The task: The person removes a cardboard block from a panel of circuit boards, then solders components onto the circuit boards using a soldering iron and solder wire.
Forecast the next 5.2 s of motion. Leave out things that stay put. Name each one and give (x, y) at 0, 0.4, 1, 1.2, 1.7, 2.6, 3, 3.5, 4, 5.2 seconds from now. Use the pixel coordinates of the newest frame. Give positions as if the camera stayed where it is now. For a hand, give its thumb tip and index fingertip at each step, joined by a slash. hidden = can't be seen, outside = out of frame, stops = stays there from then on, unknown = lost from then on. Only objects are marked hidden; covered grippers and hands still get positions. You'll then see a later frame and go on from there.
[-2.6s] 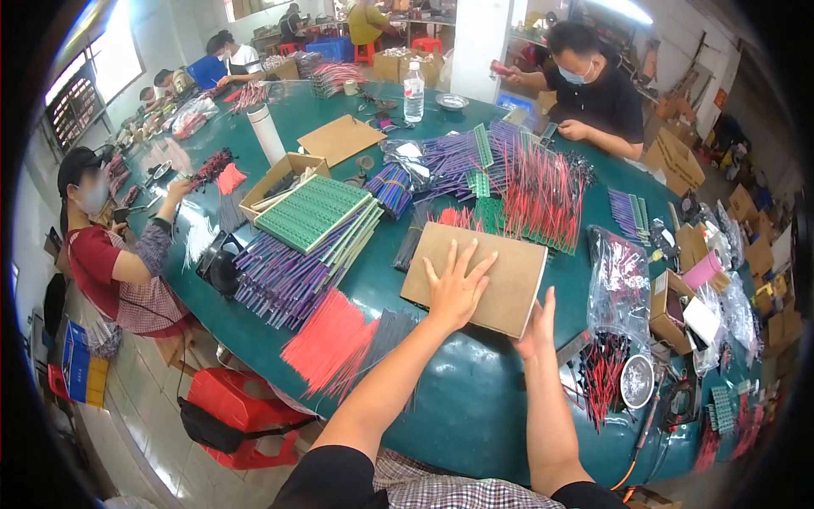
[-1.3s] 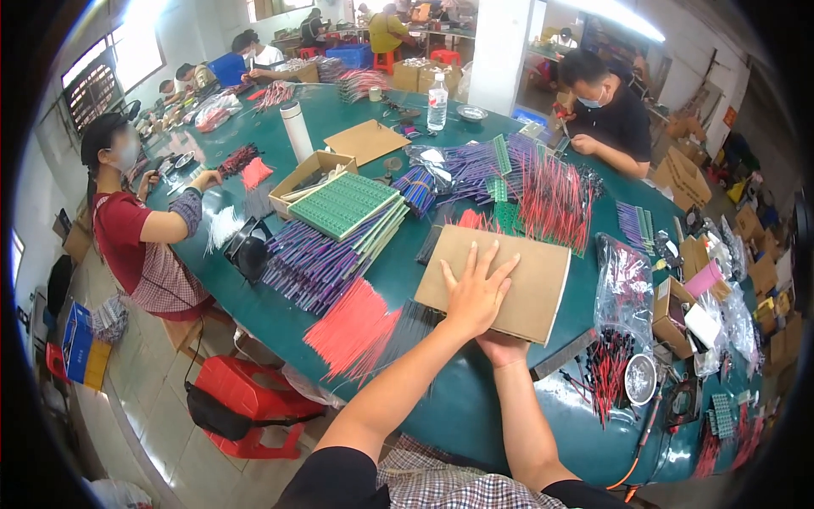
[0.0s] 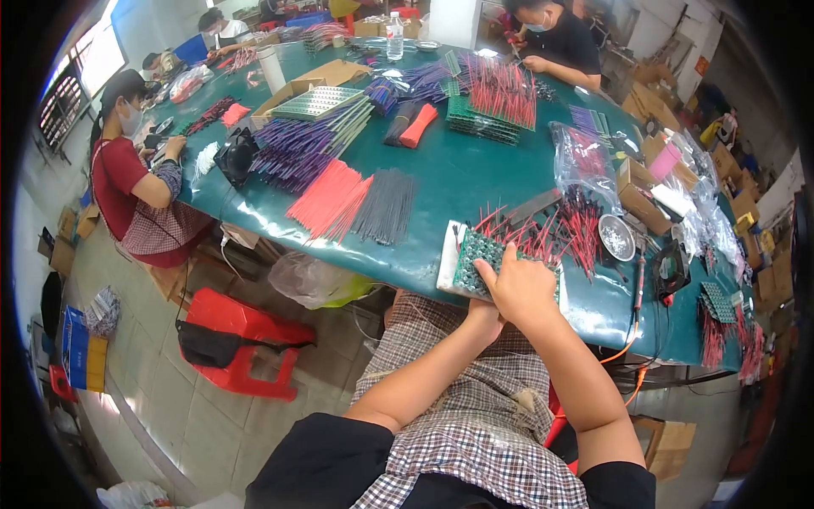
cardboard pad with white foam lining: (501, 270) (492, 280) (490, 277) (491, 277) (485, 284) (485, 288) (485, 286) stops
green circuit board panel with red wires: (506, 271) (496, 282) (492, 280) stops
dark rectangular bar: (533, 206) (533, 206) (533, 206) (533, 206) (523, 217) (516, 246) (511, 246) (512, 236) stops
left hand: (496, 270)/(507, 264) (481, 317)/(492, 316) (495, 310)/(505, 283) (488, 314)/(502, 290) (484, 326)/(510, 308) (489, 330)/(506, 311) (485, 323)/(509, 309) (477, 323)/(506, 309) unknown
right hand: (478, 265)/(515, 248) (473, 277)/(508, 256) (475, 266)/(494, 269) (480, 270)/(497, 272) (537, 210)/(522, 205) (533, 236)/(510, 232) (530, 235)/(508, 227) (507, 337)/(510, 307) (507, 330)/(514, 300) (517, 232)/(510, 231)

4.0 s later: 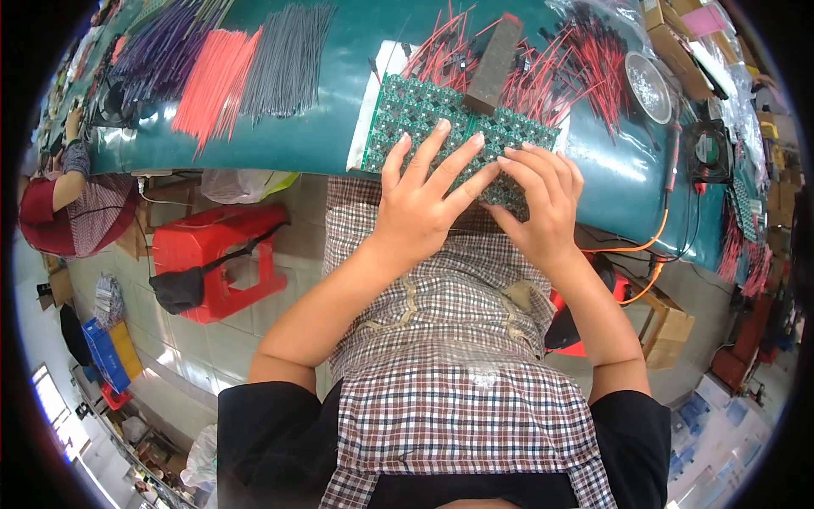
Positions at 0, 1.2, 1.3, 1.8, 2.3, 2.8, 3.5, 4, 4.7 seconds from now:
gray and red soldering iron: (673, 153) (673, 153) (673, 153) (673, 153) (673, 153) (673, 153) (663, 150) (658, 256) (545, 293)
thin solder wire: hidden hidden hidden hidden hidden (489, 287) (460, 231) (472, 210) (491, 201)
right hand: (496, 203)/(504, 164) (503, 58)/(491, 57) (505, 56)/(491, 55) (505, 60)/(483, 56) (517, 132)/(517, 122) (490, 296)/(506, 285) (673, 160)/(664, 131) (643, 233)/(666, 254) (523, 274)/(547, 274)

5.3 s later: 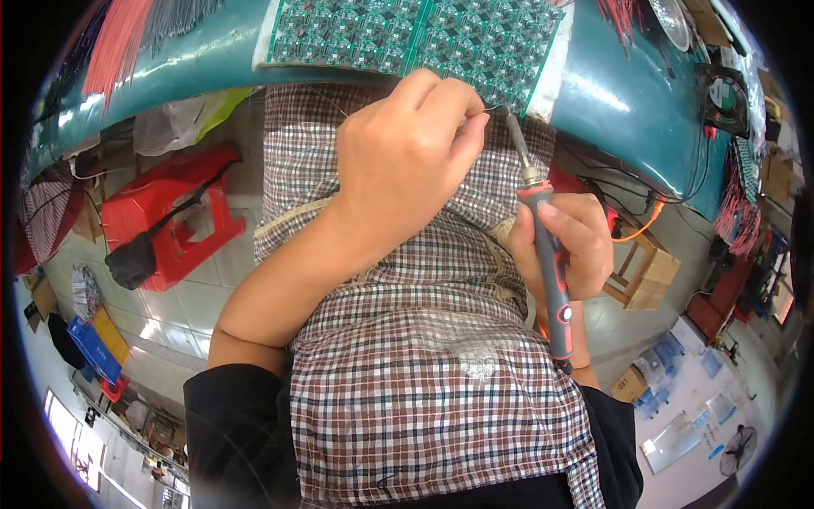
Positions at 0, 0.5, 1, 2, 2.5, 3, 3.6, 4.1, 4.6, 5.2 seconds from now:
gray and red soldering iron: (544, 232) (544, 230) (580, 223) (570, 209) (592, 191) (582, 181) (621, 169) (608, 143) (648, 143) (626, 112)
thin solder wire: (490, 109) (492, 110) (511, 92) (513, 89) (524, 68) (526, 77) (536, 57) (531, 54) (543, 42) (542, 39)
left hand: (473, 119)/(469, 113) (475, 120)/(475, 114) (495, 103)/(485, 101) (490, 96)/(491, 91) (499, 81)/(500, 75) (501, 82)/(500, 77) (508, 66)/(511, 59) (504, 64)/(503, 60) (510, 50)/(515, 44) (513, 46)/(512, 38)
right hand: (510, 206)/(545, 209) (516, 206)/(548, 204) (550, 195)/(586, 202) (529, 186)/(568, 188) (559, 167)/(594, 173) (543, 166)/(581, 167) (580, 153)/(616, 161) (553, 147)/(594, 154) (595, 139)/(631, 147) (559, 129)/(599, 132)

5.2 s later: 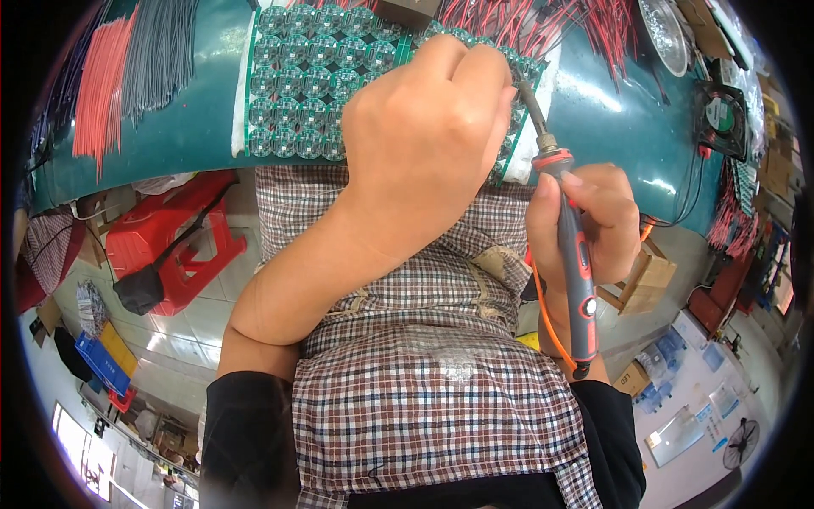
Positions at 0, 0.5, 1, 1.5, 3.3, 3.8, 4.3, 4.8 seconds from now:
gray and red soldering iron: (565, 213) (592, 229) (565, 216) (573, 216) (580, 226) (570, 210) (566, 209) (572, 204)
thin solder wire: (516, 84) (494, 95) (499, 93) (514, 87) (483, 89) (494, 84) stops
left hand: (488, 92)/(486, 87) (464, 102)/(468, 95) (478, 102)/(472, 101) (498, 98)/(482, 97) (461, 100)/(455, 97) (461, 94)/(464, 87) stops
right hand: (531, 174)/(568, 180) (560, 185)/(595, 197) (535, 173)/(570, 181) (541, 177)/(577, 185) (549, 184)/(587, 197) (533, 169)/(573, 182) (527, 167)/(570, 176) (532, 164)/(574, 172)

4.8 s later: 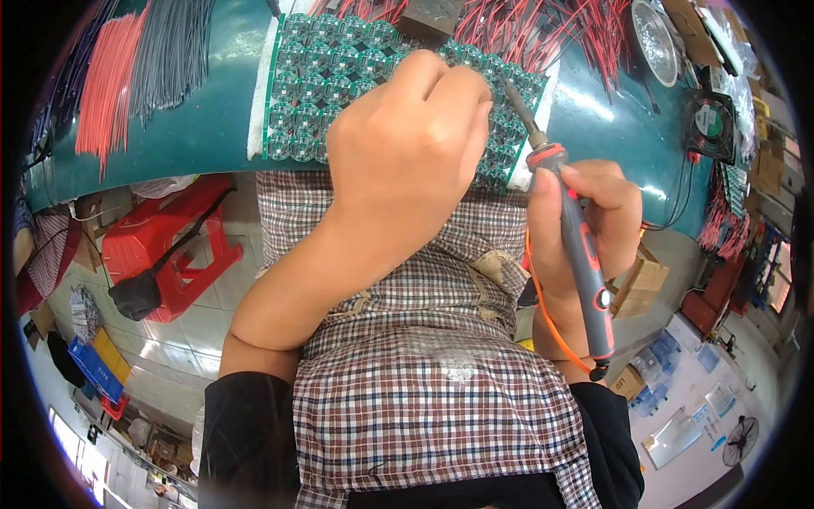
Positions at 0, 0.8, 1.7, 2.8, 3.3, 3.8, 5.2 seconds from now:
gray and red soldering iron: (568, 210) (568, 220) (567, 256) (541, 241) (572, 259) (548, 262) (540, 274)
thin solder wire: (495, 98) (489, 117) (488, 121) (494, 117) (483, 137) (487, 140) (479, 159)
left hand: (469, 107)/(469, 102) (461, 124)/(461, 120) (458, 131)/(458, 126) (471, 124)/(470, 117) (457, 144)/(458, 141) (464, 149)/(462, 146) (456, 168)/(453, 169)
right hand: (530, 173)/(570, 180) (533, 179)/(571, 188) (540, 219)/(577, 230) (505, 202)/(541, 209) (543, 219)/(578, 233) (520, 221)/(552, 230) (512, 234)/(544, 245)

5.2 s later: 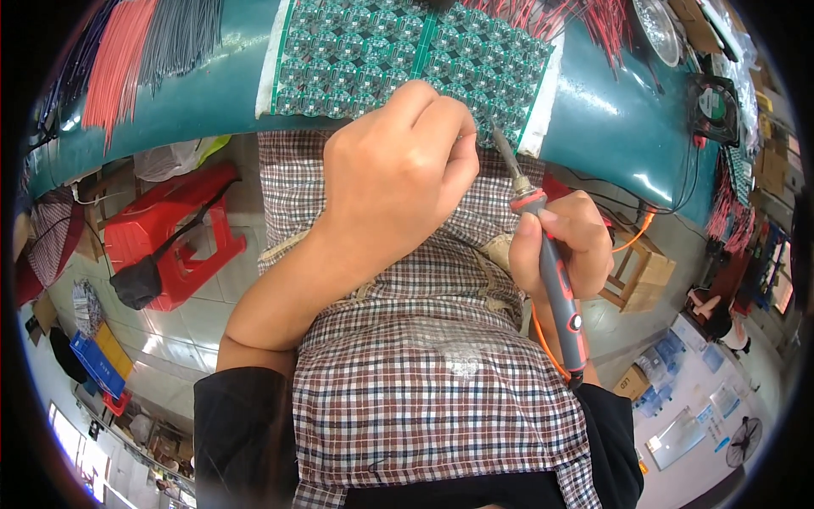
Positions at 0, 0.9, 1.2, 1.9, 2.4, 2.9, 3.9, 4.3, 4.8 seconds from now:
gray and red soldering iron: (547, 249) (529, 239) (538, 230) (537, 255) (523, 248) (552, 255) (564, 252) (536, 262) (522, 256)
thin solder wire: (481, 131) (479, 128) (475, 129) (473, 135) (473, 132) (466, 136) (463, 128) (456, 135) (457, 133)
left hand: (457, 142)/(453, 140) (459, 136)/(456, 133) (454, 141)/(449, 140) (456, 149)/(448, 149) (456, 139)/(455, 133) (450, 150)/(444, 147) (444, 137)/(439, 135) (437, 151)/(432, 151) (437, 142)/(438, 138)
right hand: (517, 208)/(550, 218) (496, 199)/(526, 208) (502, 190)/(535, 194) (508, 214)/(539, 226) (492, 210)/(521, 218) (522, 215)/(553, 225) (536, 211)/(567, 224) (506, 222)/(537, 232) (489, 216)/(520, 226)

